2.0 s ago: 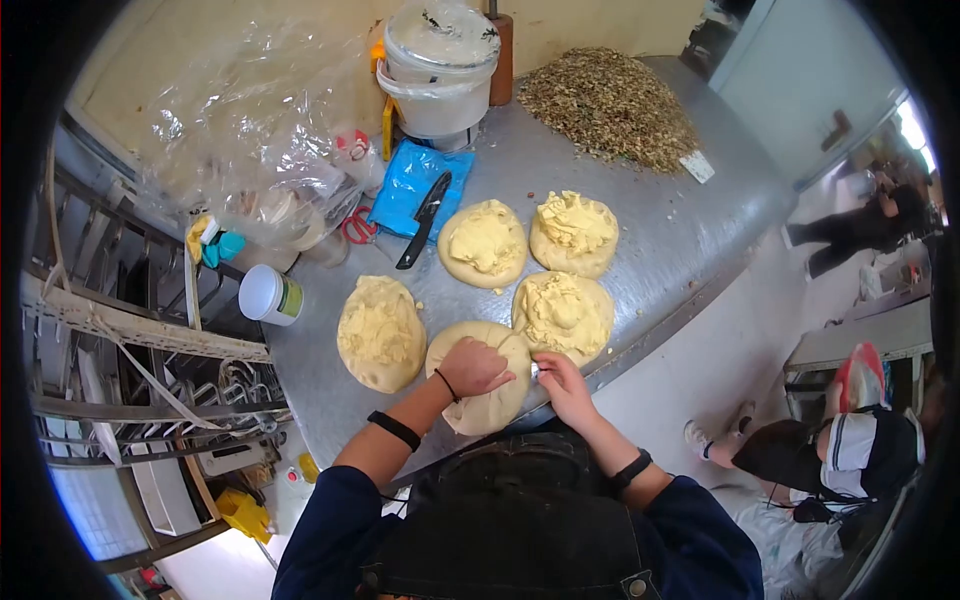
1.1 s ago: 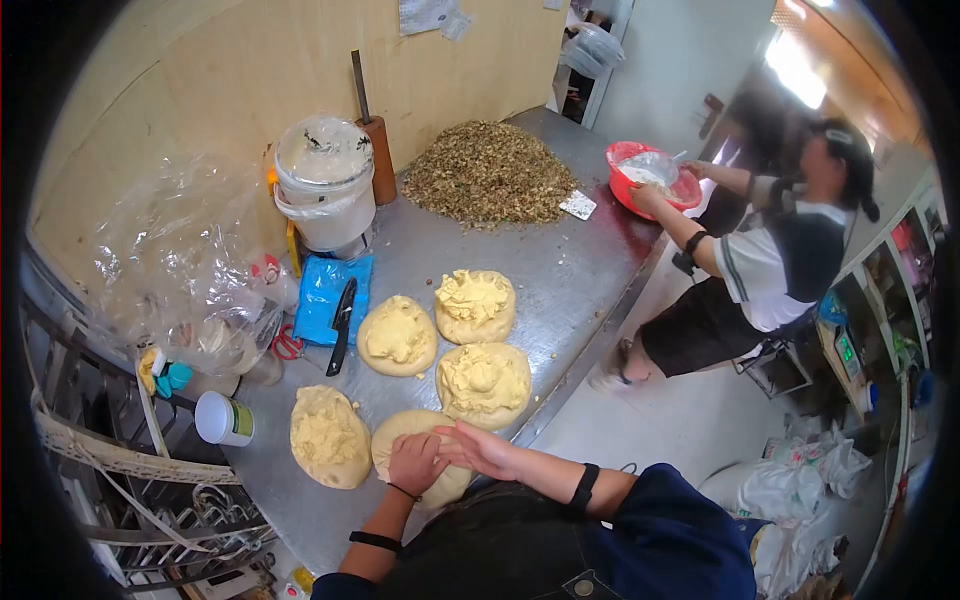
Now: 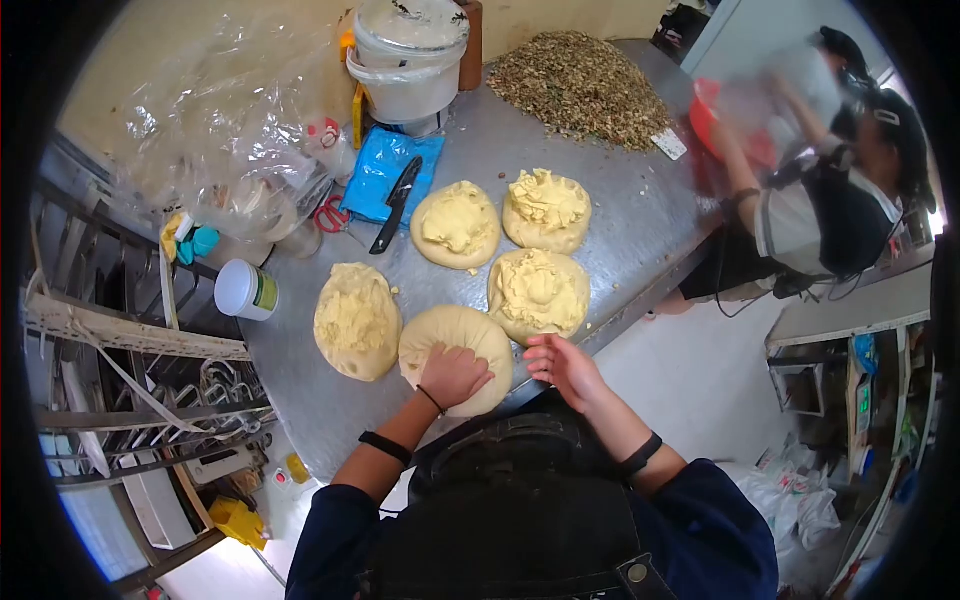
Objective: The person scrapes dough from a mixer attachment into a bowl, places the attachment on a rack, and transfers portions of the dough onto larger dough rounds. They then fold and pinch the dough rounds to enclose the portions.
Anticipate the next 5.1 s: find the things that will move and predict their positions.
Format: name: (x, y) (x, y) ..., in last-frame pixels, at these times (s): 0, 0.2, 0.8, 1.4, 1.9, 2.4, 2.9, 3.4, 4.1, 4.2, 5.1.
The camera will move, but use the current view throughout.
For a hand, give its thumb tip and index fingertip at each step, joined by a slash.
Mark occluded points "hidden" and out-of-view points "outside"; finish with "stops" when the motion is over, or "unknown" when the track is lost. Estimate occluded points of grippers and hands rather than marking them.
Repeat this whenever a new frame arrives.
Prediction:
smooth sealed dough ball: (456, 360) (456, 358) (456, 360) (457, 356) (455, 358) (457, 354) (443, 382) (427, 394) (375, 458) (368, 459) (345, 445)
left hand: (489, 379)/(473, 372) (486, 368)/(471, 368) (407, 373)/(400, 352) (368, 376)/(386, 363) (473, 373)/(461, 340) (492, 349)/(477, 350) (449, 424)/(435, 428) (396, 426)/(389, 418) (349, 457)/(365, 430) (347, 456)/(362, 430) (319, 459)/(331, 438)
right hand: (553, 337)/(530, 343) (541, 342)/(519, 349) (440, 394)/(421, 361) (427, 373)/(431, 362) (481, 333)/(472, 320) (534, 341)/(520, 346) (477, 338)/(462, 352) (439, 346)/(429, 341) (356, 504)/(330, 480) (344, 516)/(304, 489) (315, 396)/(304, 426)

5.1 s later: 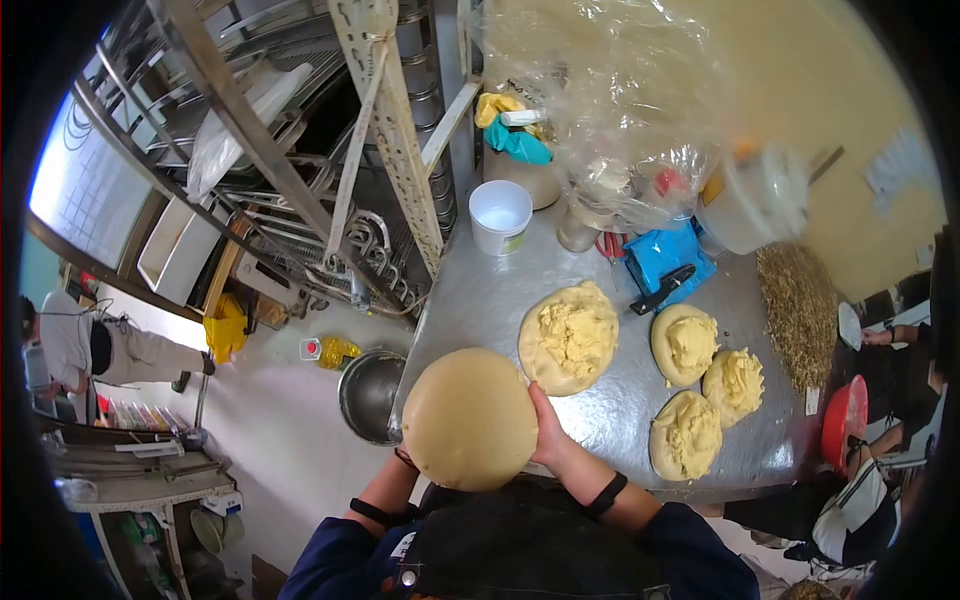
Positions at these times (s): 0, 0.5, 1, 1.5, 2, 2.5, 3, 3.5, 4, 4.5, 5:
smooth sealed dough ball: (470, 418) (470, 398) stops
oval dough round with yellow filling: (569, 337) (569, 337) (569, 337) (569, 337) (569, 337) (568, 336) (569, 337) (566, 333) (568, 346) (574, 361) (588, 335)
left hand: (438, 410)/(460, 400) (425, 359)/(422, 332) (503, 397)/(502, 359) (498, 404)/(501, 367) (565, 421)/(564, 406) (554, 388)/(560, 391) (550, 381)/(555, 386) (558, 370)/(567, 370) (559, 392)/(568, 392) (553, 417)/(560, 413) (566, 357)/(551, 332)
right hand: (534, 381)/(487, 388) (510, 387)/(519, 378) (510, 397)/(513, 375) (570, 413)/(564, 405) (610, 364)/(612, 352) (627, 348)/(628, 342) (615, 339)/(619, 335) (602, 323)/(593, 343) (604, 360)/(592, 362) (609, 396)/(603, 399) (621, 356)/(620, 348)

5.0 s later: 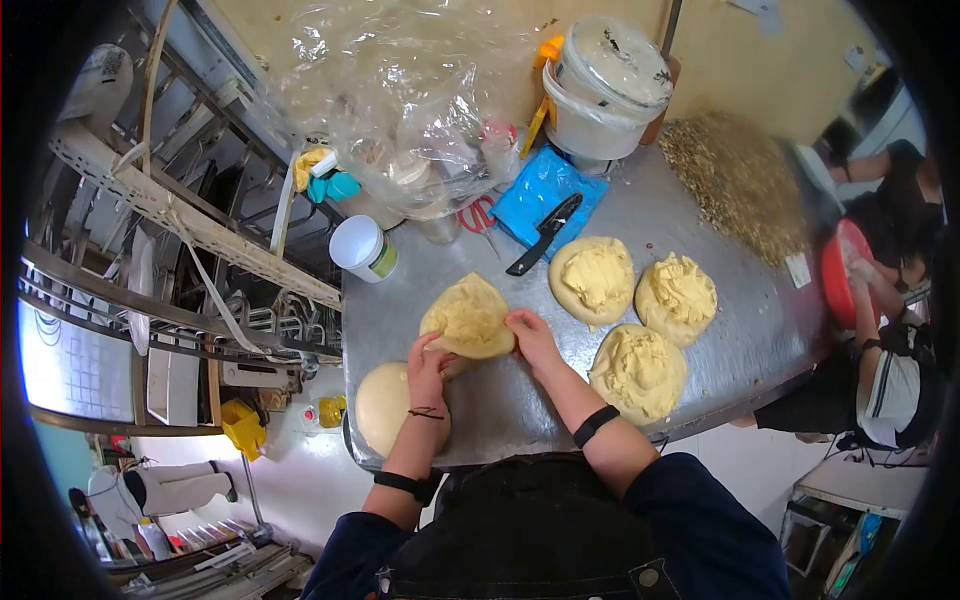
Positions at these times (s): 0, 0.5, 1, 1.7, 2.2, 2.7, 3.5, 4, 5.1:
oval dough round with yellow filling: (470, 319) (458, 320) (464, 331) (442, 342) (468, 357) (482, 368) (504, 399) (509, 400) (501, 400)
left hand: (444, 352)/(428, 332) (492, 354)/(479, 339) (474, 367)/(468, 350) (474, 370)/(472, 356) (493, 407)/(490, 398) (463, 414)/(468, 408) (460, 418)/(467, 409) (468, 416)/(471, 406) (493, 404)/(501, 394)
right hand: (506, 326)/(505, 319) (490, 340)/(481, 331) (469, 282)/(477, 275) (468, 386)/(461, 370) (434, 328)/(439, 321) (507, 344)/(517, 336) (542, 389)/(530, 394) (563, 383)/(561, 374) (523, 439)/(534, 445)

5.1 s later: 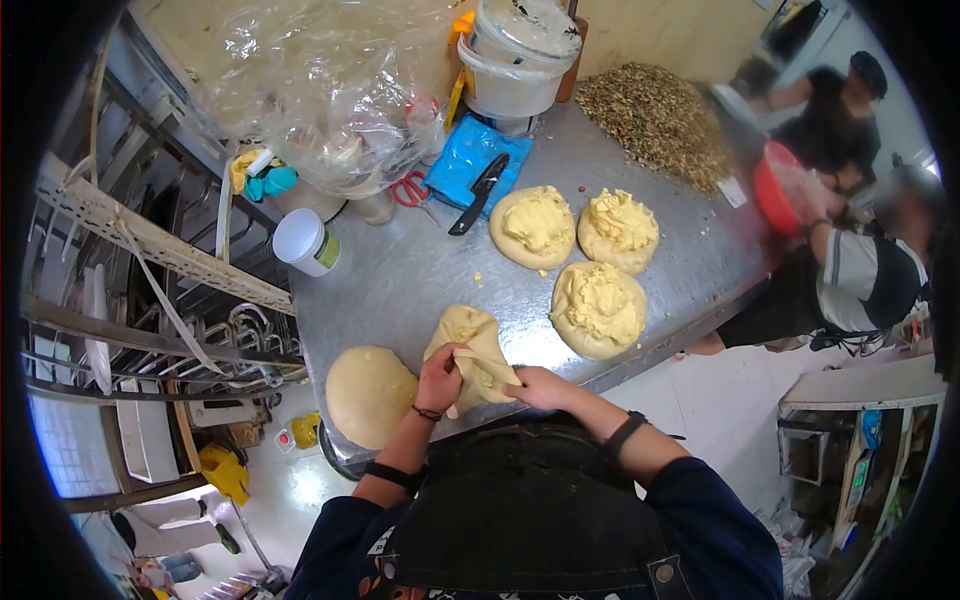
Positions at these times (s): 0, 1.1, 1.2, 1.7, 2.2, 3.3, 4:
left hand: (463, 361)/(469, 349) (485, 376)/(476, 374) (484, 375)/(475, 375) (479, 367)/(466, 358) (439, 355)/(438, 344) (430, 392)/(420, 371) (438, 394)/(432, 387)
right hand: (502, 391)/(514, 396) (467, 316)/(485, 311) (464, 317)/(479, 315) (481, 378)/(482, 350) (454, 365)/(461, 349) (472, 330)/(481, 332) (477, 340)/(481, 312)

